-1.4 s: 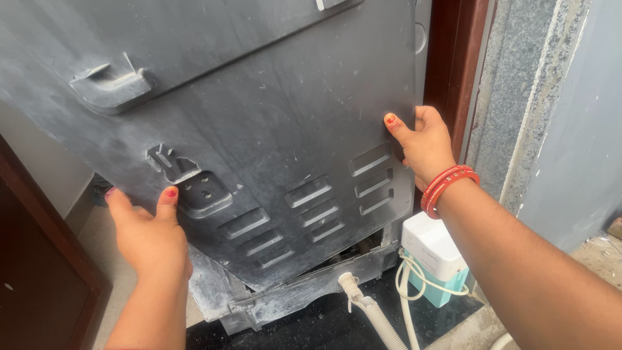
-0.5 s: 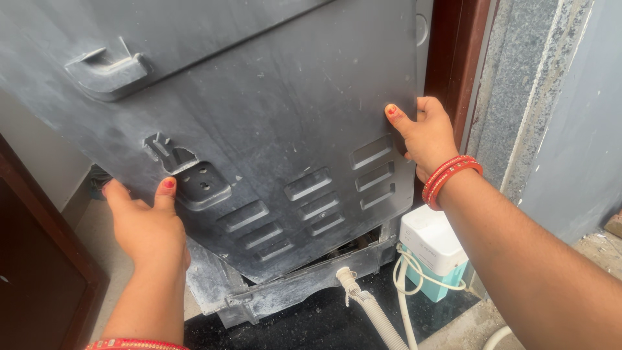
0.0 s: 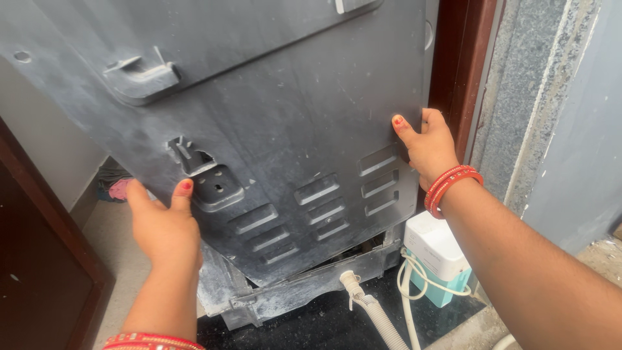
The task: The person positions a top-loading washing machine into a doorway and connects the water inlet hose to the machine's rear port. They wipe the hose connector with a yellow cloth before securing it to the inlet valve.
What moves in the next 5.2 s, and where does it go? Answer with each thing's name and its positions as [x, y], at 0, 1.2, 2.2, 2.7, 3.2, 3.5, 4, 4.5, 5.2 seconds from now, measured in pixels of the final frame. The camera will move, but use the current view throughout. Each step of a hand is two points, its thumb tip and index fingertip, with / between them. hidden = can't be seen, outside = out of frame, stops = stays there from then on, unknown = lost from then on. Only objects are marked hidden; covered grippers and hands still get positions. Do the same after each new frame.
grey plastic back panel: [287, 86] [274, 53] [270, 52] [257, 50] [236, 34] outside hidden hidden hidden
left hand: [189, 183]/[149, 182] [163, 150]/[139, 166] [168, 152]/[140, 169] [153, 155]/[126, 169] [78, 98]/outside [20, 53]/outside unknown
right hand: [396, 118]/[410, 117] [379, 108]/[399, 110] [381, 103]/[398, 101] [367, 99]/[406, 86] [325, 51]/outside outside unknown

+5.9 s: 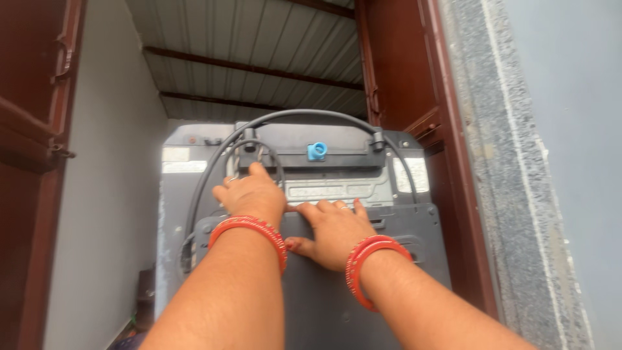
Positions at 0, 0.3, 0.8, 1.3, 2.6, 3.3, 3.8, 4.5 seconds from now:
grey plastic back panel: [326, 297] [317, 288] [315, 288] [319, 296] [327, 335] [311, 294] [297, 278] [285, 277]
coiled power cable bundle: [199, 243] [186, 240] [214, 152] [184, 272] [174, 259] [187, 235] stops
left hand: [289, 207]/[255, 176] [264, 200]/[252, 172] [226, 193]/[230, 173] [217, 187]/[241, 177] [190, 227]/[213, 227] [227, 223]/[229, 220] [269, 243]/[246, 214] [262, 230]/[248, 203]
right hand: [286, 245]/[294, 207] [283, 242]/[298, 207] [283, 244]/[295, 207] [294, 254]/[301, 213] [294, 259]/[306, 216] [293, 254]/[297, 210] [290, 254]/[297, 208] [295, 269]/[301, 221]

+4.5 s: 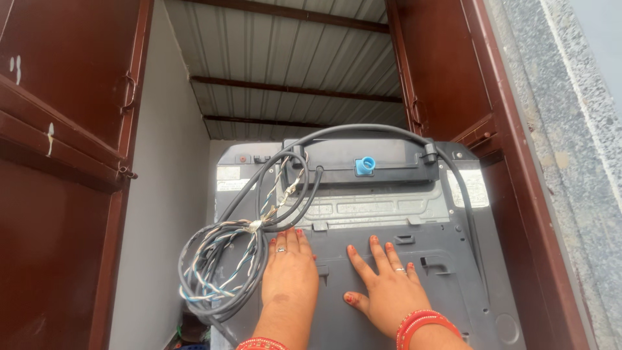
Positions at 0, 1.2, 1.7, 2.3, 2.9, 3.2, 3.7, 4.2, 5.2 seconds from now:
grey plastic back panel: [335, 306] [363, 273] [365, 278] [366, 283] [359, 272] [362, 277] [357, 289] [358, 293] [361, 273]
left hand: [312, 256]/[297, 228] [325, 282]/[318, 248] [314, 270]/[316, 253] [318, 269]/[324, 255] [328, 270]/[316, 241] [331, 270]/[313, 249] [327, 267]/[311, 253] [327, 271]/[313, 257] [332, 261]/[310, 223]
right hand: [347, 298]/[351, 248] [422, 272]/[453, 270] [428, 261]/[445, 284] [436, 258]/[445, 281] [408, 261]/[436, 232] [409, 257]/[439, 255] [407, 259]/[432, 258] [410, 258]/[435, 261] [400, 256]/[423, 223]

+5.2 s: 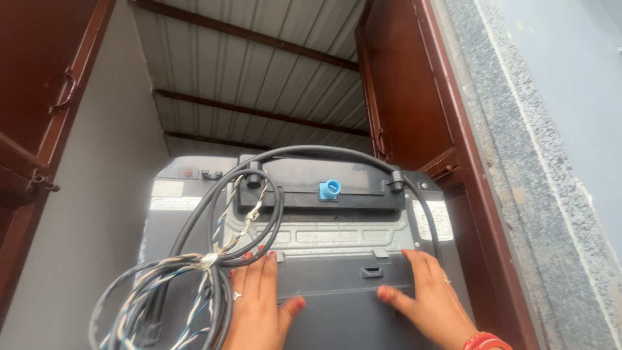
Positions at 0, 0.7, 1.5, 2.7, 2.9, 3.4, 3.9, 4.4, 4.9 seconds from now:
grey plastic back panel: [335, 316] [330, 310] outside outside outside outside outside outside outside
left hand: [299, 302]/[271, 253] [265, 311]/[287, 251] [263, 338]/[288, 285] outside outside outside outside outside outside
right hand: [381, 291]/[404, 249] [396, 319]/[389, 240] [401, 342]/[393, 262] outside outside outside outside outside outside

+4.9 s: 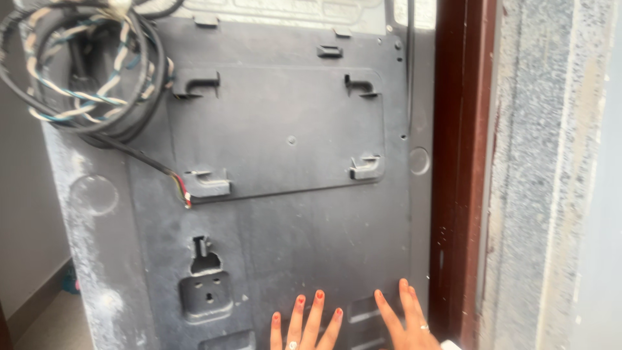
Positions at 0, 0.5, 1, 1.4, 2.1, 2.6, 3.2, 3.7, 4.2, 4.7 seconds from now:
white inlet hose with blue connector: hidden hidden hidden outside outside outside outside outside [565, 262] [412, 291]
left hand: [336, 330]/[335, 305] outside outside outside outside outside outside outside [518, 319]/[488, 314] [402, 302]/[410, 286]
right hand: [393, 336]/[378, 289] outside outside outside outside outside outside outside outside [425, 310]/[435, 299]

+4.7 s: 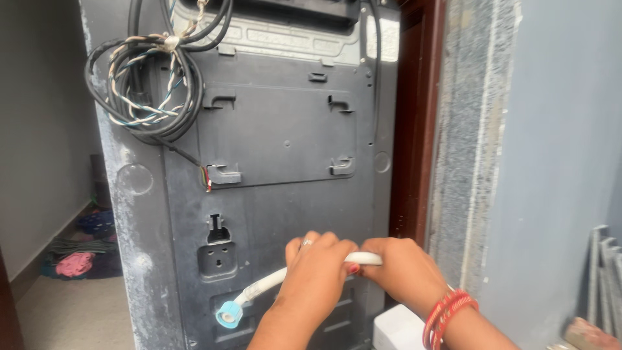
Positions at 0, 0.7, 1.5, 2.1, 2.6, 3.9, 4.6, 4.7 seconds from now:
white inlet hose with blue connector: [355, 258] [327, 240] [379, 265] [369, 268] [387, 280] outside [391, 344] [398, 279]
yellow cloth: hidden hidden hidden hidden hidden outside outside [430, 340]
left hand: [346, 261]/[352, 253] [281, 232]/[290, 230] [384, 250]/[373, 235] [369, 248]/[365, 229] [388, 259]/[374, 218] outside [432, 308]/[420, 274] [414, 289]/[399, 256]
right hand: [360, 268]/[368, 263] [367, 263]/[380, 268] [363, 253]/[342, 229] [370, 250]/[357, 223] [382, 253]/[373, 235] outside [483, 292]/[476, 283] [444, 251]/[431, 240]

